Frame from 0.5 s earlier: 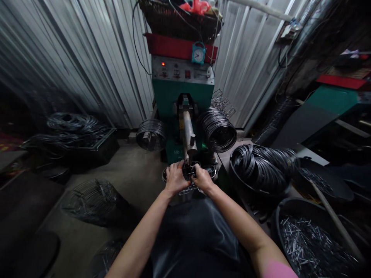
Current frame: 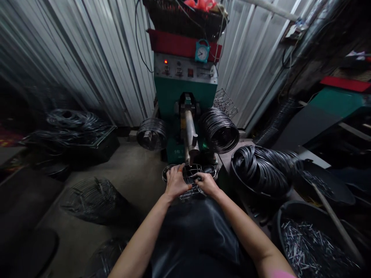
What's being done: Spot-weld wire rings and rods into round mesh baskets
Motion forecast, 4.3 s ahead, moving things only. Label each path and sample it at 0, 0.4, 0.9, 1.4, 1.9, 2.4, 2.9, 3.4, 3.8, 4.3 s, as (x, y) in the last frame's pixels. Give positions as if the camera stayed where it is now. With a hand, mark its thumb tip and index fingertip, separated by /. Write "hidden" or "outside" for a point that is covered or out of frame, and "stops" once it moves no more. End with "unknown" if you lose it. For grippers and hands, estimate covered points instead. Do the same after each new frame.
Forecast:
round wire mesh basket: (191, 181) (192, 182) (190, 181) (190, 179) (189, 177) (189, 175) (188, 170) (184, 170) (185, 168) (182, 168)
left hand: (189, 184)/(184, 164) (187, 184)/(184, 164) (186, 185)/(183, 165) (187, 182)/(184, 163) (188, 178)/(183, 160) (188, 173)/(182, 157) (188, 168)/(181, 154) (180, 178)/(169, 163) (177, 164)/(169, 155) (179, 154)/(176, 160)
right hand: (195, 180)/(191, 179) (194, 186)/(188, 182) (193, 185)/(188, 184) (194, 183)/(188, 181) (195, 180)/(189, 177) (211, 187)/(210, 184) (217, 196)/(217, 195) (220, 198)/(220, 197) (220, 196)/(218, 193) (191, 152)/(191, 152)

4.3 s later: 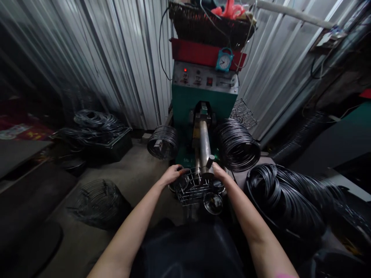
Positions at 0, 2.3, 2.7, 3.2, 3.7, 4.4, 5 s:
round wire mesh basket: (191, 187) (79, 198) (86, 203) stops
round wire basket frame: hidden (180, 217) (162, 236) (196, 264) (195, 252) stops
thin metal wire ring: hidden hidden hidden hidden hidden (161, 149) (132, 172)
left hand: (190, 169)/(185, 174) (90, 209)/(95, 205) (117, 250)/(134, 223) (178, 255)/(177, 235) (169, 227)/(166, 212) (169, 168)/(170, 165) (125, 152)/(123, 138)
right hand: (202, 167)/(203, 168) (194, 227)/(196, 225) (195, 234)/(195, 240) (262, 206)/(261, 201) (267, 188)/(266, 188) (265, 184)/(264, 178) (272, 175)/(273, 182)

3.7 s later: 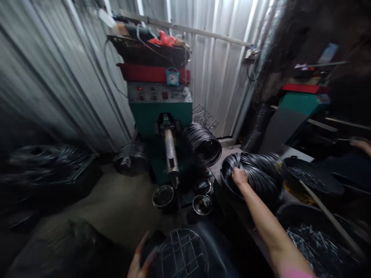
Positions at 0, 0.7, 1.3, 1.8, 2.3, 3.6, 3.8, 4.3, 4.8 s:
round wire basket frame: (181, 255) (181, 255) (181, 255) (181, 255) (178, 260) (178, 270) stops
metal wire ring: hidden hidden (231, 176) (219, 172) (208, 167) (179, 273) stops
thin metal wire ring: hidden (129, 164) (90, 191) hidden hidden hidden outside stops
left hand: (150, 237)/(146, 225) (144, 181)/(144, 179) (79, 174)/(76, 162) unknown
right hand: (234, 172)/(234, 172) (232, 169)/(231, 164) (228, 159)/(230, 165) unknown

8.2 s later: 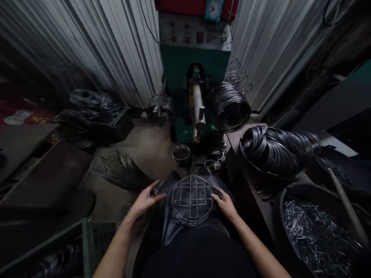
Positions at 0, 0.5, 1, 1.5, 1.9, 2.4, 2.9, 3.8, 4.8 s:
round wire basket frame: (192, 200) (191, 197) (192, 197) (193, 196) (191, 197) (192, 197) (192, 198) (193, 197) (194, 169)
metal wire ring: (192, 202) (191, 199) (192, 200) (193, 199) (191, 199) (192, 199) (192, 200) (193, 199) (194, 173)
thin metal wire ring: (161, 196) (180, 169) (194, 173) (193, 183) (192, 193) (192, 195) (192, 196) (193, 194) (195, 168)
left hand: (165, 195)/(162, 182) (161, 169)/(159, 173) (176, 179)/(176, 173) (179, 190)/(179, 185) (177, 190)/(174, 183) (176, 193)/(177, 185) (185, 210)/(176, 185) (187, 176)/(183, 177) (189, 179)/(185, 164)
right hand: (213, 193)/(212, 186) (202, 188)/(199, 186) (211, 183)/(207, 182) (215, 183)/(212, 177) (210, 187)/(206, 181) (210, 190)/(208, 184) (209, 193)/(209, 185) (222, 174)/(222, 173) (225, 185)/(223, 183)

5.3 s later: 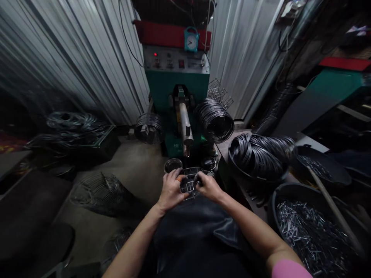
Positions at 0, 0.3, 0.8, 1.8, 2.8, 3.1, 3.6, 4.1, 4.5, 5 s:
round wire basket frame: (189, 183) (192, 182) (189, 176) (187, 164) (185, 159) (183, 163) (186, 180) (187, 175) (191, 177) (191, 179)
metal wire ring: (189, 187) (192, 185) (189, 179) (187, 167) (185, 162) (183, 166) (187, 184) (187, 179) (191, 181) (191, 183)
thin metal wire ring: (189, 181) (192, 179) (189, 174) (187, 162) (184, 157) (183, 162) (186, 178) (187, 174) (191, 176) (191, 177)
left hand: (187, 192)/(186, 179) (188, 189)/(186, 175) (185, 182)/(183, 170) (185, 167)/(183, 156) (181, 165)/(174, 150) (178, 173)/(164, 158) (178, 187)/(168, 171) (179, 185)/(182, 170) (186, 186)/(188, 172) (185, 186)/(184, 170)
right hand: (198, 186)/(193, 184) (195, 188)/(190, 185) (190, 181)/(187, 180) (190, 166)/(186, 164) (208, 170)/(208, 167) (212, 177)/(213, 177) (216, 178)/(215, 179) (212, 186)/(207, 184) (198, 180)/(195, 177) (195, 188)/(190, 182)

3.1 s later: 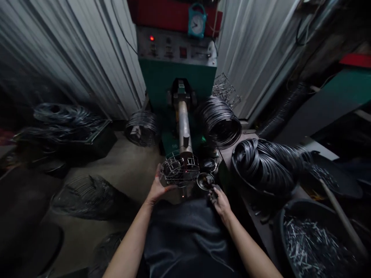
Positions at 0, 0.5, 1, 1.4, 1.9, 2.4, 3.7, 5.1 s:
round wire basket frame: (180, 171) (183, 192) (184, 189) (188, 191) (188, 194) (187, 187) (185, 176) (184, 168)
metal wire ring: (180, 175) (183, 197) (184, 194) (188, 196) (188, 199) (187, 191) (185, 180) (184, 173)
thin metal wire ring: (180, 169) (183, 190) (184, 187) (188, 189) (188, 191) (187, 185) (185, 173) (184, 166)
left hand: (174, 182)/(159, 164) (173, 201)/(162, 181) (174, 201)/(178, 183) (181, 202)/(185, 185) (181, 202)/(180, 183) (180, 195)/(179, 177) (182, 176)/(178, 162) (178, 172)/(175, 154)
right hand: (213, 188)/(214, 188) (217, 192)/(216, 192) (212, 202)/(206, 199) (197, 195)/(193, 190) (192, 206)/(187, 198) (192, 196)/(185, 192) (190, 174)/(185, 172) (214, 218)/(215, 218)

